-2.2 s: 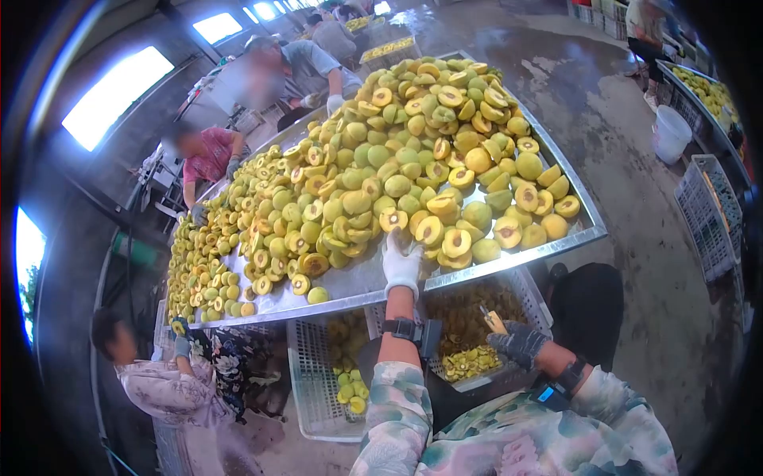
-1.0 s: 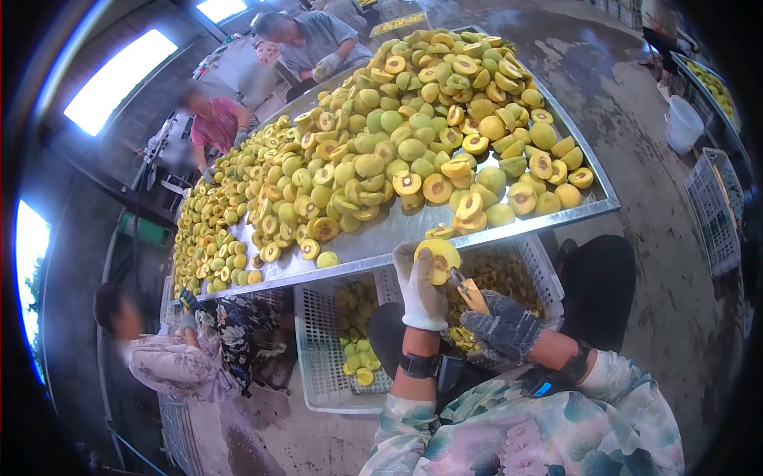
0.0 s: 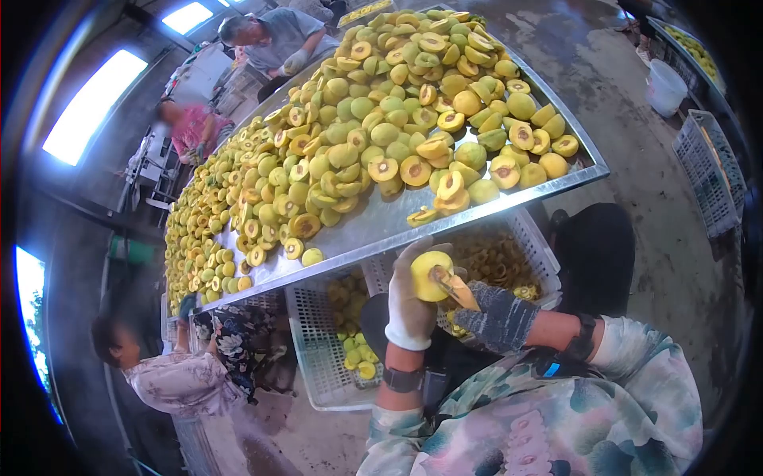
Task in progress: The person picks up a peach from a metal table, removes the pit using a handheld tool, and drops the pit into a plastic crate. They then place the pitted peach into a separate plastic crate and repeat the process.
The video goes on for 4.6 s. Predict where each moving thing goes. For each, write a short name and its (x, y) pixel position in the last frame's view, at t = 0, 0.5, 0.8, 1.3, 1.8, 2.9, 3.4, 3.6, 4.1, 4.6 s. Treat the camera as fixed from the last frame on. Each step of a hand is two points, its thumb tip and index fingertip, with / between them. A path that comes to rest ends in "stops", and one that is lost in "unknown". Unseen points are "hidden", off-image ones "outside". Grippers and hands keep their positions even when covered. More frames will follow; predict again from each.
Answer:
wooden-handled pitting tool: (457, 289) (457, 294) (460, 307) (465, 302) (466, 302) (466, 289) (466, 284) (464, 290) (451, 288) (452, 284)
yellow peach half: (432, 275) (431, 280) (433, 290) (434, 288) (439, 287) (425, 272) (424, 267) (429, 265) (413, 267) (400, 266)
left hand: (400, 260)/(427, 243) (412, 286)/(416, 256) (419, 305)/(411, 267) (413, 280)/(428, 247) (428, 292)/(423, 258) (433, 267)/(430, 250) (432, 258)/(432, 244) (443, 257)/(441, 247) (419, 258)/(417, 250) (402, 254)/(396, 249)
right hand: (451, 313)/(446, 296) (455, 329)/(449, 305) (458, 333)/(454, 306) (458, 328)/(448, 299) (461, 334)/(455, 306) (466, 327)/(457, 310) (478, 318)/(471, 316) (477, 316)/(470, 315) (465, 300)/(473, 315) (463, 294)/(470, 309)

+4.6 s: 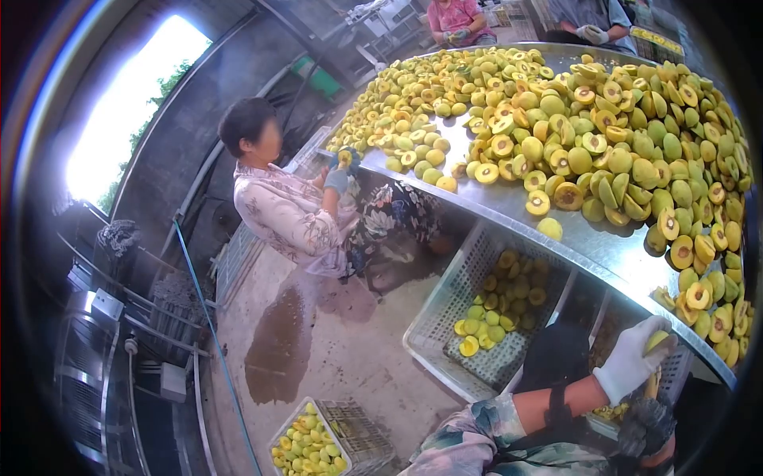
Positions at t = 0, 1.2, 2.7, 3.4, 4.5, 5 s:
wooden-handled pitting tool: (652, 384) (648, 388) (648, 378) (653, 371) (645, 398) (641, 397)
green-skinned peach half: (550, 228) (550, 228) (604, 227) (637, 340) (655, 368) (608, 321)
left hand: (669, 337)/(666, 326) (669, 342)/(668, 326) (591, 208)/(611, 208) (635, 303)/(656, 326) (665, 353)/(661, 344) (612, 296)/(617, 295)
right hand: (650, 399)/(643, 416) (634, 416)/(635, 410) (637, 396)/(644, 377) (645, 393)/(653, 380) (636, 413)/(636, 401) (629, 411)/(632, 410)

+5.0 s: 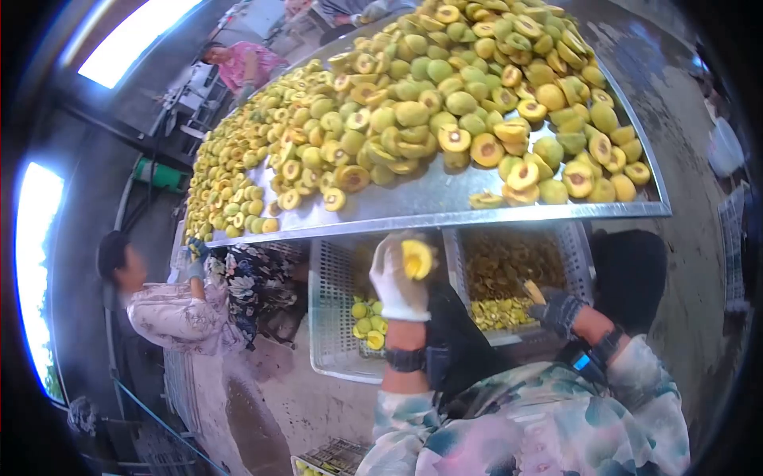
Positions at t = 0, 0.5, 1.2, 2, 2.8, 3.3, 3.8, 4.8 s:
wooden-handled pitting tool: (533, 292) (537, 292) (512, 267) (488, 307) (505, 308) (529, 296) (539, 290) (500, 280)
yellow peach half: (334, 199) (334, 199) (364, 216) (467, 283) (506, 282) (403, 271) hidden hidden
browned orange peach half: (353, 178) (353, 178) (354, 190) (354, 201) (354, 201) (354, 201) (358, 200) (474, 257)
left hand: (393, 241)/(407, 235) (319, 223)/(299, 215) (346, 204)/(357, 198) (439, 265)/(455, 260) (499, 250)/(514, 262) (385, 245)/(401, 248) (363, 205)/(337, 187) (453, 244)/(456, 234)
right hand: (527, 311)/(535, 307) (532, 308)/(537, 312) (507, 289)/(503, 281) (482, 336)/(482, 307) (515, 318)/(499, 328) (528, 308)/(529, 320) (537, 305)/(540, 309) (490, 306)/(491, 304)

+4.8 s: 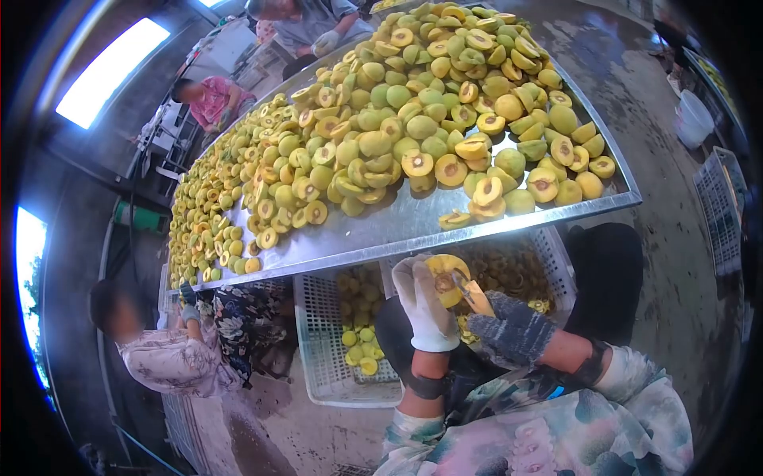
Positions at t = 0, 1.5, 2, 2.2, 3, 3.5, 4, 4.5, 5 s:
wooden-handled pitting tool: (475, 296) (486, 310) (481, 311) (479, 310) (514, 287) (506, 271) (487, 294) (489, 314) (484, 314)
browned orange peach half: (446, 278) (484, 286) (482, 287) (453, 275) hidden hidden hidden hidden hidden
yellow-green peach half: (454, 220) (454, 220) (454, 220) (454, 220) (452, 215) (443, 222) (463, 272) (480, 290) (457, 277)
left hand: (424, 269)/(426, 259) (464, 261)/(481, 260) (444, 257)/(490, 262) (419, 263)/(442, 258) (455, 215)/(433, 217) (430, 215)/(435, 205) (425, 258)/(459, 251) (449, 266)/(481, 268) (417, 264)/(449, 254)
right hand: (468, 322)/(469, 320) (501, 322)/(489, 336) (489, 325)/(488, 337) (484, 333)/(472, 329) (512, 306)/(514, 302) (506, 295)/(500, 286) (485, 322)/(478, 310) (494, 343)/(484, 346) (490, 334)/(475, 338)

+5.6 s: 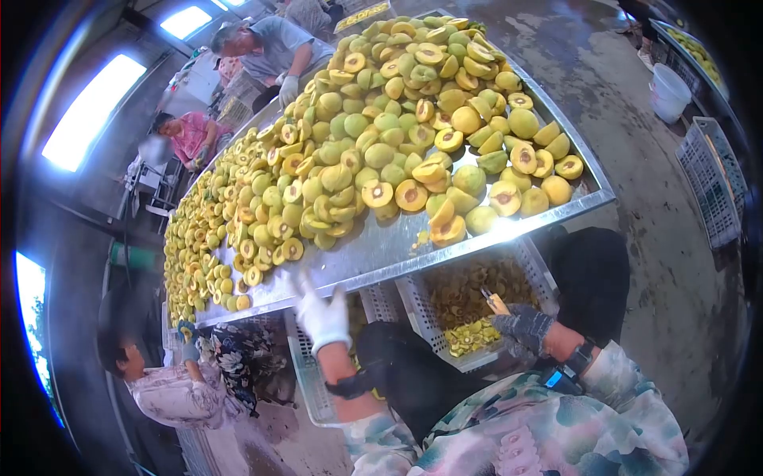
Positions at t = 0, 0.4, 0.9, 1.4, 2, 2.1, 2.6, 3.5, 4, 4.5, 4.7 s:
wooden-handled pitting tool: (496, 305) (508, 298) (481, 294) (447, 322) (450, 333) (447, 341) (482, 321) (474, 290) (461, 322) (460, 337) (463, 338)
yellow peach half: (442, 214) (454, 210) (425, 263) (424, 309) (426, 322) (428, 326) hidden hidden hidden hidden hidden
large orange-yellow peach half: (448, 231) (448, 231) (448, 231) (448, 231) (448, 231) (448, 231) (448, 231) (427, 260) (429, 310) (427, 326) (430, 328)
left hand: (339, 290)/(301, 268) (465, 215)/(438, 214) (422, 248)/(423, 241) (399, 288)/(420, 285) (403, 302)/(420, 299) (403, 296)/(427, 299) (328, 302)/(298, 297) (399, 244)/(415, 237) (394, 291)/(417, 284) (387, 311)/(408, 299) (392, 312)/(411, 300)
right hand: (494, 319)/(496, 327) (503, 315)/(503, 319) (474, 321)/(473, 305) (444, 346)/(451, 326) (445, 358)/(445, 355) (449, 361)/(450, 365) (480, 338)/(485, 341) (470, 315)/(471, 309) (455, 352)/(462, 332) (457, 375)/(457, 348) (460, 373)/(460, 347)

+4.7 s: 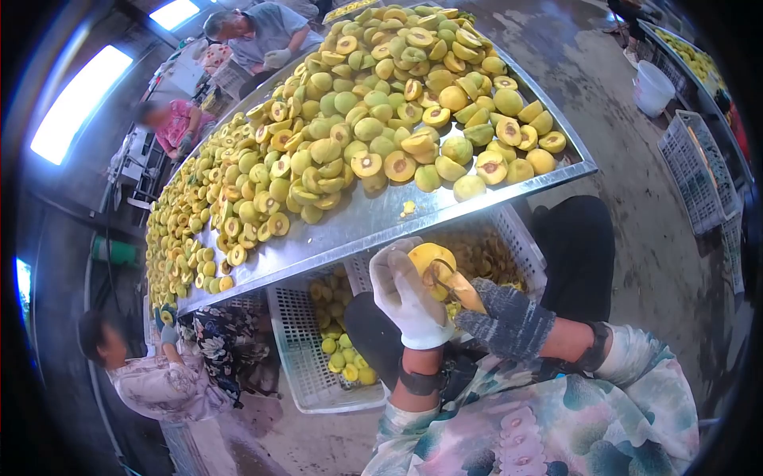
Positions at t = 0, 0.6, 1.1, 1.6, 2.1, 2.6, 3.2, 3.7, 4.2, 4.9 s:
wooden-handled pitting tool: (461, 288) (464, 287) (433, 315) (473, 276) (493, 265) (442, 241) (430, 270) (443, 281) (440, 282) (473, 273)
large orange-yellow peach half: (432, 269) (446, 258) (440, 252) hidden hidden hidden hidden hidden hidden hidden
yellow peach half: (366, 163) (366, 163) (366, 163) (366, 163) (367, 157) (382, 217) (406, 253) (427, 261) (433, 255) hidden
left hand: (391, 255)/(408, 248) (429, 238)/(433, 233) (410, 236)/(432, 231) (303, 306)/(287, 301) (375, 160)/(353, 152) (370, 208)/(373, 199) (371, 243)/(393, 230) (406, 239)/(410, 235) (402, 229)/(433, 232) (336, 207)/(320, 209)
right hand: (461, 325)/(459, 299) (460, 318)/(450, 319) (458, 316)/(441, 328) (472, 294)/(481, 298) (488, 281)/(490, 275) (443, 270)/(443, 260) (433, 293)/(433, 282) (442, 309)/(438, 294) (452, 297)/(442, 306) (471, 293)/(480, 291)

